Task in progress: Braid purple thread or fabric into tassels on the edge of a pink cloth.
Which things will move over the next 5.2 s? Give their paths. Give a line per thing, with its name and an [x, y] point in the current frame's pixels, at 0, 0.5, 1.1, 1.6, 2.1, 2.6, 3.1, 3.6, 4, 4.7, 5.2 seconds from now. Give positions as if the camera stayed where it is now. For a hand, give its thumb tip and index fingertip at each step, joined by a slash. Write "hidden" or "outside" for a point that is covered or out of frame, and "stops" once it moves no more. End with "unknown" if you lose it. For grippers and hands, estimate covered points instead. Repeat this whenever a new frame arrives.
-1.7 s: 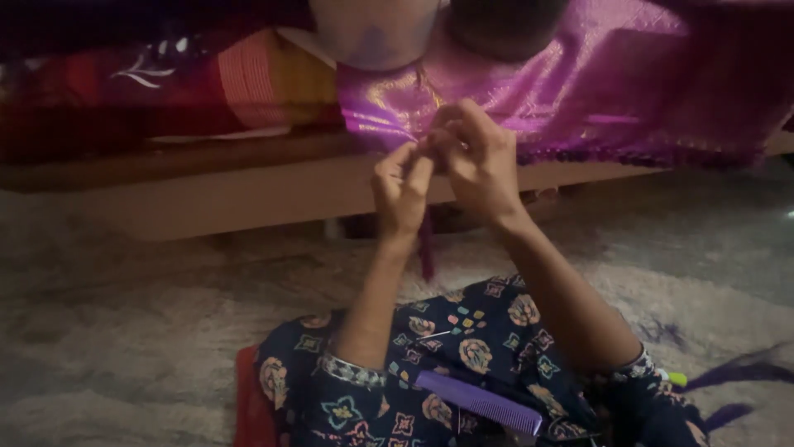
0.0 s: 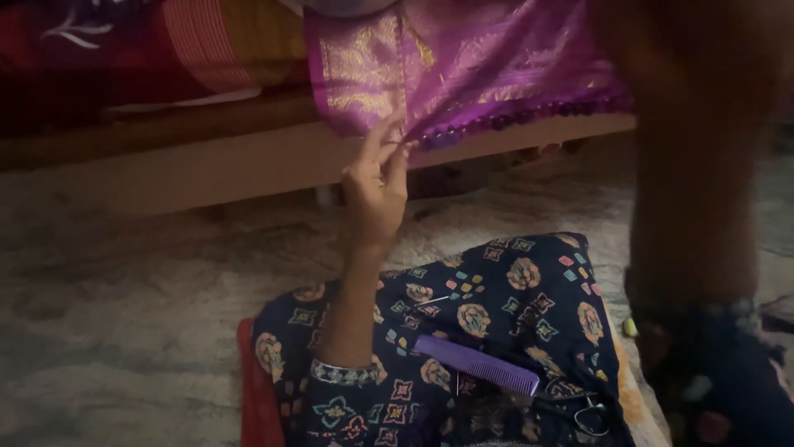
pink saree with gold pattern: [484, 62] [517, 66] [531, 53] [534, 57] [538, 56] [539, 61] [539, 57] [540, 57] [543, 60] [536, 45] [537, 35]
purple plastic comb: [478, 365] [478, 365] [478, 365] [478, 365] [476, 347] [502, 210] [502, 170] [500, 211] [512, 186] [472, 348] [472, 348]
magenta thread bundle: [465, 87] [414, 210] [417, 173] [425, 183] [410, 190] [418, 178] [424, 191] [407, 185] [421, 184] [407, 197] [407, 183]
left hand: [404, 146]/[402, 117] [405, 148]/[391, 154] [407, 149]/[405, 136] [410, 143]/[417, 144] [408, 135]/[413, 139] [412, 131]/[418, 133] [411, 131]/[413, 132] [411, 138]/[413, 141] [412, 137]/[421, 141] [407, 157]/[416, 159] [396, 169]/[400, 159]

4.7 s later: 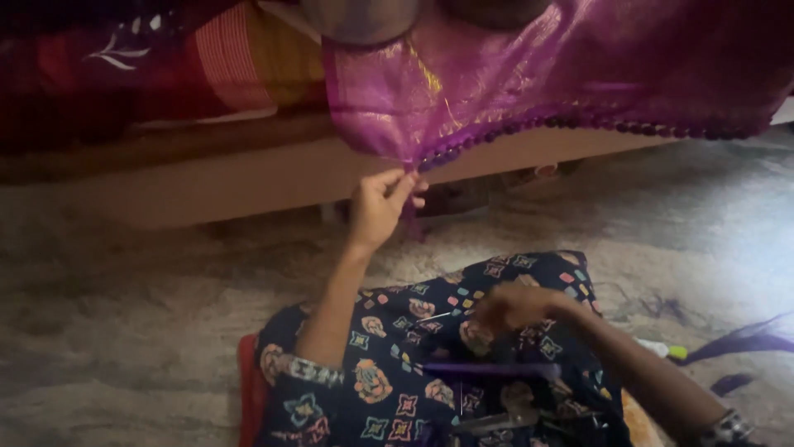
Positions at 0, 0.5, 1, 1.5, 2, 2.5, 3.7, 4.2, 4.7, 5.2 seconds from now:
pink saree with gold pattern: [540, 72] [541, 63] [544, 67] [538, 58] [544, 55] [541, 58] [541, 59] [547, 63] [541, 59] [543, 51]
left hand: [413, 173]/[422, 175] [402, 185]/[406, 175] [409, 171]/[416, 176] [407, 163]/[405, 162] [405, 165]/[405, 164] [405, 165]/[403, 163] [403, 165]/[401, 163] [403, 172]/[403, 167] [402, 166]/[400, 163] [403, 158]/[402, 157]
right hand: [495, 316]/[468, 310] [415, 160]/[406, 178] [412, 184]/[400, 189] [452, 113]/[455, 103] [454, 109]/[453, 107] [470, 111]/[465, 111] [495, 138]/[491, 142] unknown

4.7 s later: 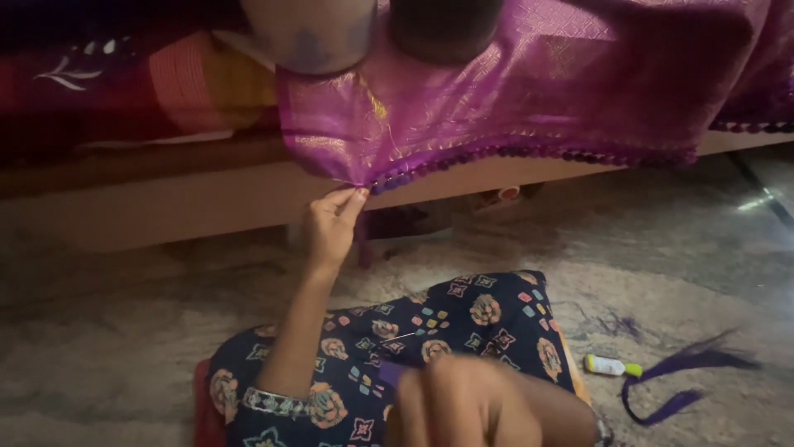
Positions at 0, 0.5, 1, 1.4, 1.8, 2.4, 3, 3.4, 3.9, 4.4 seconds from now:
right hand: outside [580, 298]/[557, 295] [512, 338]/[497, 341] [372, 185]/[373, 178] [382, 166]/[368, 166] [333, 177]/[319, 163] [390, 188]/[374, 182] [332, 172]/[324, 158] [372, 199]/[368, 190] [327, 181]/[340, 175]

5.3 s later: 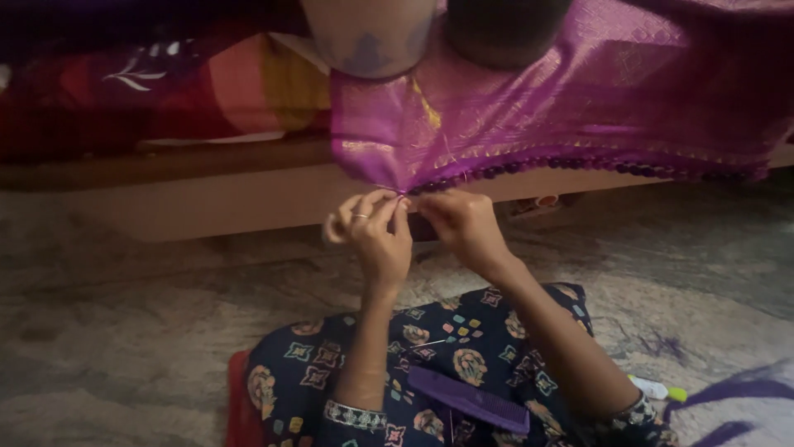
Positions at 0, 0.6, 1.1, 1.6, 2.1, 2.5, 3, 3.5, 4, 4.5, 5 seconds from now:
left hand: [404, 203]/[405, 202] [407, 197]/[409, 201] [412, 194]/[409, 193] [402, 193]/[405, 183] [407, 191]/[406, 187] [405, 186]/[404, 183] [391, 182]/[389, 184] [410, 190]/[406, 185] [410, 188]/[404, 185] [406, 186]/[403, 186] [397, 171]/[417, 177]
right hand: [419, 209]/[414, 196] [426, 197]/[426, 189] [421, 188]/[416, 188] [424, 187]/[420, 188] [421, 189]/[422, 186] [413, 194]/[413, 181] [421, 192]/[423, 193] [426, 185]/[424, 180] [420, 186]/[417, 178] [418, 196]/[416, 192] [438, 172]/[439, 172]

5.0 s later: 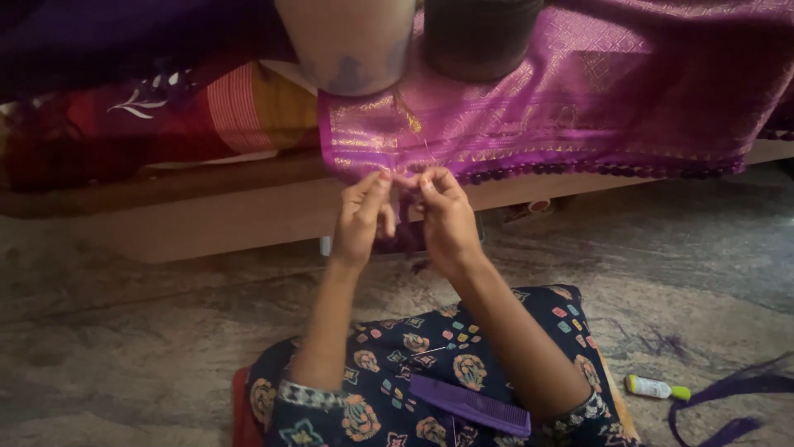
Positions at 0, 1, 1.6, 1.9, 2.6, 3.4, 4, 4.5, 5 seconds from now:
pink saree with gold pattern: [531, 106] [530, 115] [520, 120] [526, 119] [536, 106] [549, 105] [534, 122] [510, 114] [499, 116]
black-handled scissors: hidden outside outside [542, 395] [480, 273] [484, 276] [627, 251] [502, 247] [477, 208]
magenta thread bundle: [404, 223] [404, 231] [395, 228] [402, 226] [406, 237] [412, 242] [397, 251] [377, 252] [374, 252]
left hand: [384, 178]/[403, 183] [398, 207]/[377, 195] [372, 199]/[375, 200] [370, 197]/[373, 197] [380, 199]/[384, 201] [390, 206]/[391, 206] [390, 198]/[398, 201] [383, 209]/[393, 210] [378, 208]/[390, 210]
right hand: [425, 177]/[426, 178] [493, 409]/[498, 412] outside [550, 430]/[553, 418] [509, 299]/[514, 317] [502, 305]/[507, 316] [638, 297]/[632, 315] [534, 293]/[538, 266] [503, 248]/[529, 227]

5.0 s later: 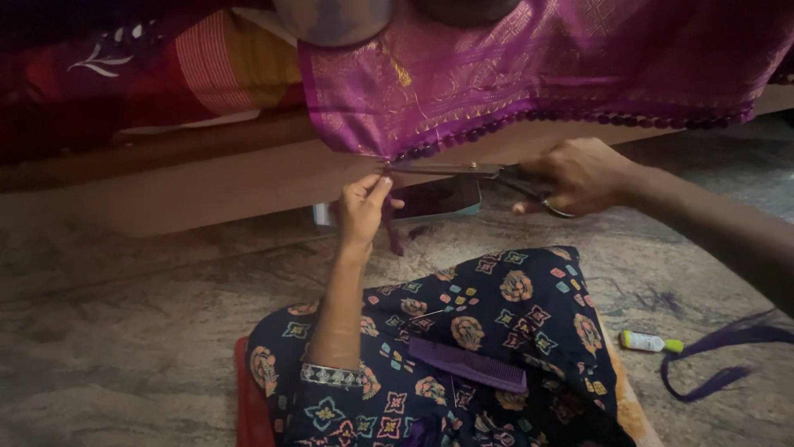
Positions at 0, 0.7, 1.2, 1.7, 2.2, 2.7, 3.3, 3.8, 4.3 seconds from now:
pink saree with gold pattern: [521, 68] [523, 70] [538, 78] [538, 78] [538, 78] [538, 78] [538, 78] [541, 67] [533, 67]
black-handled scissors: [494, 173] [492, 173] [492, 184] [540, 420] hidden hidden hidden [534, 418] [534, 418]
magenta thread bundle: [391, 221] [394, 217] [399, 207] [395, 231] [438, 247] [509, 301] [552, 293] stops
left hand: [388, 178]/[400, 179] [391, 174]/[402, 177] [391, 169]/[402, 170] [379, 192]/[391, 192] [406, 205]/[416, 204] [355, 222]/[350, 212] [367, 146]/[381, 143] [395, 163]/[393, 159] [389, 160]/[391, 149]
right hand: [521, 214]/[545, 192] [516, 216]/[536, 191] [524, 223]/[526, 200] outside/[580, 410] [443, 283]/[450, 249] [533, 329]/[529, 310] [488, 235]/[488, 218] [435, 156]/[428, 148] [424, 170]/[427, 161]

